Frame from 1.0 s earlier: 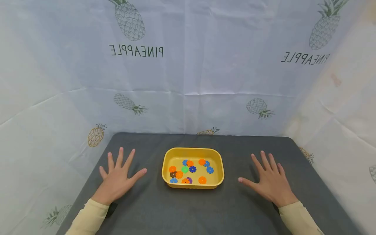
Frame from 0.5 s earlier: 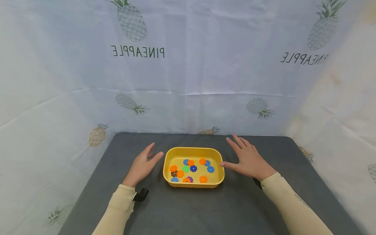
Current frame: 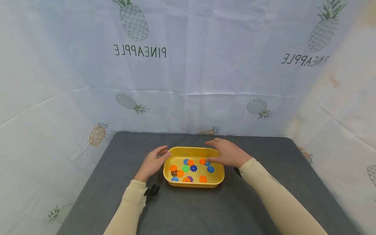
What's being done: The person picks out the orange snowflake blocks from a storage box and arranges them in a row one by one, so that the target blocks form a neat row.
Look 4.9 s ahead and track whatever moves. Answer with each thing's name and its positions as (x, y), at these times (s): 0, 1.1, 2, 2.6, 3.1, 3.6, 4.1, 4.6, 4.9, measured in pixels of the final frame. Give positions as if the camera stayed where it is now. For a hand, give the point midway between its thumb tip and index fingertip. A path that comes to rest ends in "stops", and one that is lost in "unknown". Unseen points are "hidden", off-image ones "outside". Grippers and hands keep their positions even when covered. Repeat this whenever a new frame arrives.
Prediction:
orange snowflake block: (203, 161) hidden hidden (206, 156) (228, 158) (230, 165) stops
right hand: (206, 154) (200, 164) (197, 166) (205, 159) (226, 161) (230, 167) stops

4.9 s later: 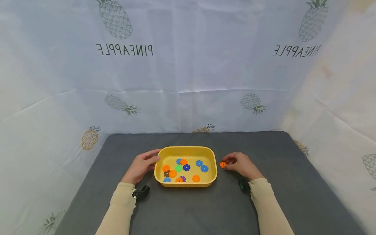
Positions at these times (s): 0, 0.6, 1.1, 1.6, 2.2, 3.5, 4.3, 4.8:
orange snowflake block: (196, 178) (196, 178) (196, 178) (196, 178) hidden (192, 166) (195, 156) (214, 154)
right hand: (224, 167) (208, 156) (191, 178) (191, 181) (190, 181) (191, 171) (194, 159) (212, 156)

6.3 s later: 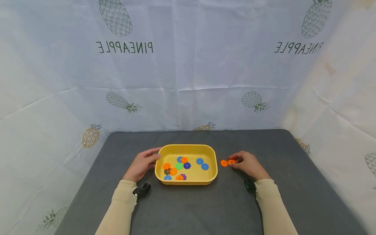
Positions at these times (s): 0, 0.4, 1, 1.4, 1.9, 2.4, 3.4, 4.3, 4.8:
orange snowflake block: (184, 160) (184, 160) (184, 160) (184, 160) (184, 160) (182, 160) (181, 158) (187, 156) (211, 155)
right hand: (230, 164) (230, 164) (232, 162) (216, 149) (186, 157) (180, 165) (180, 165) (186, 159) (210, 157)

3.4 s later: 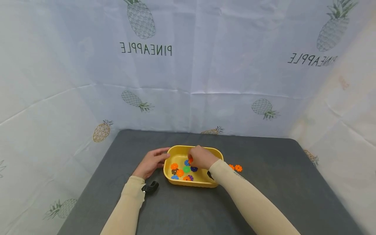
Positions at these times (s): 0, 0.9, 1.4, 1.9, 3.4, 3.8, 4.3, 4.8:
orange snowflake block: (190, 159) (197, 157) (220, 157) (243, 161) (246, 166) stops
right hand: (189, 165) (196, 160) (219, 160) (242, 163) (245, 165) (218, 155) (187, 175) (185, 181)

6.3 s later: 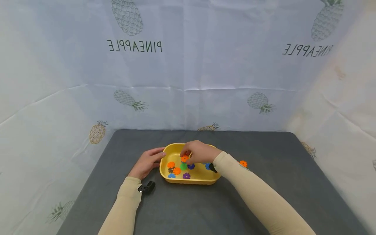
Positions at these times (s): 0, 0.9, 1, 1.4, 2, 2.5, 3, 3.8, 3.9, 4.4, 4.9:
orange snowflake block: (184, 159) (217, 149) (223, 150) (245, 156) (250, 161) stops
right hand: (182, 162) (217, 151) (223, 151) (244, 157) (250, 163) (250, 163) (250, 161) (182, 162) (178, 166) (176, 173) (175, 173)

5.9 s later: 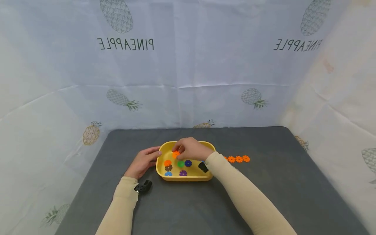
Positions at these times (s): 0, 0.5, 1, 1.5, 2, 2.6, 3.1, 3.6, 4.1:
orange snowflake block: (176, 155) (193, 149) (229, 149) (250, 153) (253, 156) (253, 157) (253, 157) (252, 159) hidden
right hand: (174, 157) (191, 151) (228, 150) (250, 155) (254, 158) (254, 160) (253, 159) (249, 153) (208, 143)

